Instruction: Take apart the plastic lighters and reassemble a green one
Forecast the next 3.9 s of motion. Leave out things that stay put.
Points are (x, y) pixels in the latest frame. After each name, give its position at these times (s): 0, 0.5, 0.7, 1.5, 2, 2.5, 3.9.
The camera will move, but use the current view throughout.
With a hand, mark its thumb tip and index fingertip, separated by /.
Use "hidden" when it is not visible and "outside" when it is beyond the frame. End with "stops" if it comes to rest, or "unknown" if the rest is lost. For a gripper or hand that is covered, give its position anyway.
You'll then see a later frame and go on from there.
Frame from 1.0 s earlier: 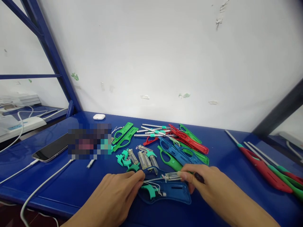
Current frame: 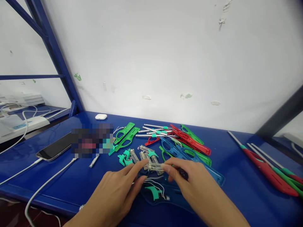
clear fuel tank: (157, 167) (152, 168) (153, 165) (148, 169) stops
blue lighter shell half: (167, 194) (167, 194) (167, 194) (167, 194) (169, 190) (169, 188) (164, 185)
metal nozzle tube with white wires: (144, 182) (144, 182) (144, 182) (133, 186) (139, 180) (137, 175) (123, 162)
teal lighter trigger: (153, 192) (153, 192) (153, 192) (153, 192) (156, 188) (152, 185) (120, 203)
dark-handled screwdriver: (182, 173) (177, 172) (177, 170) (181, 172) (183, 185) (181, 183) (186, 180)
left hand: (143, 175)/(150, 160) (138, 169)/(140, 172) (136, 166)/(138, 169) (143, 184)/(139, 189) (145, 178)/(146, 185) (142, 175)/(142, 181) (131, 160)/(126, 170)
right hand: (164, 163)/(165, 178) (161, 162)/(160, 178) (162, 159)/(163, 176) (164, 167)/(158, 166) (172, 197)/(166, 191) (165, 200)/(163, 186) (178, 187)/(175, 182)

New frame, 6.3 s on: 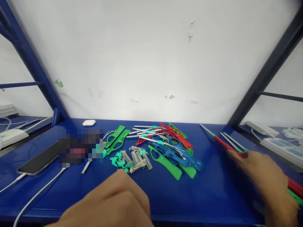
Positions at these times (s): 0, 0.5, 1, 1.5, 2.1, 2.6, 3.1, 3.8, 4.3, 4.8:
dark-handled screwdriver: hidden hidden (211, 177) (192, 175) (171, 176) (169, 163) (175, 163) (174, 174) (175, 176) (177, 166)
red utility lighter: (230, 148) (210, 160) (162, 188) (149, 195) (144, 181) (144, 186) (143, 188) (146, 187) stops

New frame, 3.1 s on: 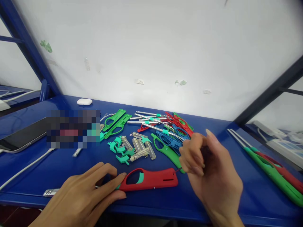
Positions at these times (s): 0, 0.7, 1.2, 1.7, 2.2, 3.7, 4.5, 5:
dark-handled screwdriver: (199, 158) (193, 170) (193, 173) (198, 161) (196, 160) (196, 159) (200, 161) (197, 160)
right hand: (205, 129)/(203, 168) (235, 145)/(230, 190) (238, 144)/(231, 190) (203, 145)/(200, 148) (210, 151)/(196, 152) (201, 155)/(203, 144) (188, 157)/(202, 153) (196, 152)/(199, 147)

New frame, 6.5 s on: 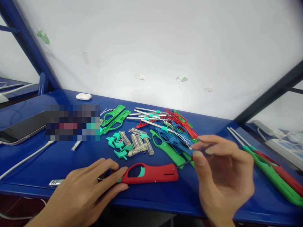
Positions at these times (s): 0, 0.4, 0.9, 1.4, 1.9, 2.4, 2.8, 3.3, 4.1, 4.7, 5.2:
dark-handled screwdriver: (200, 154) (197, 154) (201, 155) (204, 169) (191, 169) (192, 158) (191, 173) (177, 148) (170, 184) (200, 187) (214, 187)
red utility lighter: (146, 174) (147, 174) (147, 174) (147, 174) (146, 175) (146, 176) (144, 175) (145, 175) (143, 175) (146, 192) (149, 191)
left hand: (122, 182)/(129, 170) (123, 182)/(129, 170) (122, 184)/(128, 171) (122, 182)/(128, 172) (121, 184)/(127, 173) (121, 185)/(128, 173) (121, 185)/(127, 172) (121, 185)/(127, 173) (119, 186)/(125, 174) (119, 192)/(125, 186) (112, 191)/(120, 188)
right hand: (195, 150)/(208, 151) (193, 151)/(204, 145) (193, 151)/(203, 145) (183, 166)/(183, 164) (173, 164)/(175, 173) (172, 153)/(176, 163) (169, 174)/(175, 178) (157, 148)/(161, 153) (143, 181)/(152, 165) (148, 205)/(163, 188) (159, 200)/(168, 184)

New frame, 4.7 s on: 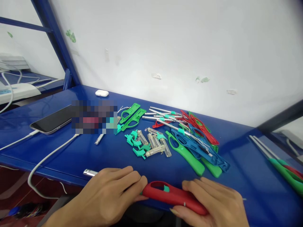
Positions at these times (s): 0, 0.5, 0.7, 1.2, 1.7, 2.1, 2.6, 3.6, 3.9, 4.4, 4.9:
dark-handled screwdriver: (232, 199) (252, 202) (239, 204) (211, 209) (248, 196) (248, 196) (253, 199) (207, 196) (209, 194) (212, 195) (218, 190)
red utility lighter: (170, 194) (173, 194) (174, 188) (174, 185) (173, 184) (173, 184) (174, 183) (170, 178) (169, 178) (170, 181) (172, 183)
left hand: (145, 190)/(147, 184) (138, 188)/(142, 186) (136, 181)/(147, 171) (135, 175)/(151, 174) (136, 179)/(156, 170) (134, 177)/(157, 172) (147, 176)/(158, 175) (150, 171)/(153, 170) (151, 171)/(156, 166) (151, 178)/(155, 172) (146, 173)/(151, 176)
right hand: (175, 208)/(185, 192) (187, 205)/(190, 189) (184, 197)/(189, 183) (179, 195)/(184, 181) (179, 204)/(183, 181) (178, 205)/(182, 181) (178, 203)/(184, 181) (179, 183)/(183, 174) (184, 179)/(180, 176) (189, 175)/(183, 177) (195, 171)/(192, 174)

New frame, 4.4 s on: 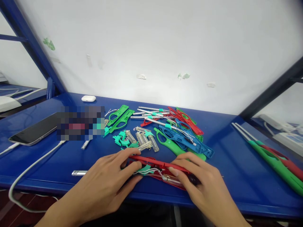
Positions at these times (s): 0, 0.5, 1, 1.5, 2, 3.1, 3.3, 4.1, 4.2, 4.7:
dark-handled screwdriver: (193, 180) (198, 175) (204, 170) (207, 167) (196, 193) (192, 185) (192, 181) (203, 170) (201, 170) (198, 167)
red lighter shell half: (161, 164) (161, 162) (167, 160) (176, 151) (171, 153) stops
clear fuel tank: (172, 180) (172, 180) (172, 180) (172, 180) (168, 185) (171, 169) (174, 167) (188, 156) (186, 157) (190, 155)
left hand: (137, 174)/(142, 168) (132, 170)/(138, 172) (132, 168)/(135, 173) (136, 168)/(140, 169) (136, 168)/(140, 168) (135, 169)/(138, 168) (137, 171)/(137, 172) stops
right hand: (173, 166)/(169, 169) (178, 161)/(176, 164) (186, 156)/(185, 160) (191, 153)/(189, 154) (168, 183)/(172, 172) (171, 171)/(172, 171) (172, 168)/(173, 167) (188, 154)/(187, 155) (188, 155)/(186, 155) (182, 155)/(186, 156)

